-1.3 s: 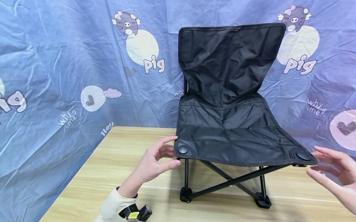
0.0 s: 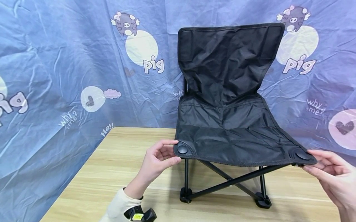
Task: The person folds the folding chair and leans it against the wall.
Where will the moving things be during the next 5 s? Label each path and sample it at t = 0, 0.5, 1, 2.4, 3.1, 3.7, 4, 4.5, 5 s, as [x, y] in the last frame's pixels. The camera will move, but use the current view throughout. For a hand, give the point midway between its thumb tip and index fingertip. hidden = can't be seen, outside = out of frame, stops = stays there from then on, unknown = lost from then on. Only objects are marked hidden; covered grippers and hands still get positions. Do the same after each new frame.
left hand: [182, 153] [183, 152] [183, 150] [185, 144] [186, 142] [187, 139] [188, 138] [189, 136] [190, 134]
right hand: [316, 161] [316, 159] [314, 157] [310, 150] [308, 147] [306, 144] [305, 143] [303, 141] [301, 139]

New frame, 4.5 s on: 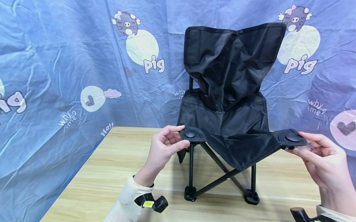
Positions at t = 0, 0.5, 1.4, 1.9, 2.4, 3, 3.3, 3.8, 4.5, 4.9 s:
left hand: [189, 136] [191, 134] [195, 129] [199, 128] [202, 127] [207, 125] [210, 123] stops
right hand: [304, 141] [302, 140] [297, 136] [295, 134] [291, 133] [282, 129] [276, 127] [269, 126] [267, 126] [273, 127]

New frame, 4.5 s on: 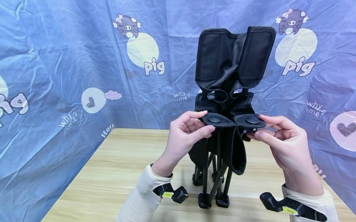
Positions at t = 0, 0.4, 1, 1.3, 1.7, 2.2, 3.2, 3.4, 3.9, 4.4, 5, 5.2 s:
left hand: [212, 122] [210, 122] [199, 128] [191, 136] [182, 146] [187, 163] [204, 196] [204, 201] [206, 205] [206, 205] [206, 201] [206, 198]
right hand: [264, 126] [270, 127] [282, 133] [280, 140] [270, 148] [253, 167] [233, 198] [231, 201] [231, 204] [231, 204] [231, 199] [229, 197]

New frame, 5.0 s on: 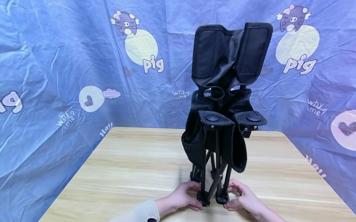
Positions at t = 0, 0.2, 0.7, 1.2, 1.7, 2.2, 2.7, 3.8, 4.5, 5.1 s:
black folding chair: [223, 108] [222, 107] [221, 105] [218, 102] [216, 99] [215, 97] [214, 95] [210, 90] [208, 87] [206, 84]
left hand: [205, 200] [205, 198] [205, 194] [204, 189] [203, 183] [202, 178] [202, 172] [200, 160] [199, 153] [197, 148]
right hand: [231, 199] [229, 197] [228, 193] [228, 187] [226, 182] [224, 178] [223, 172] [220, 160] [217, 154] [215, 149]

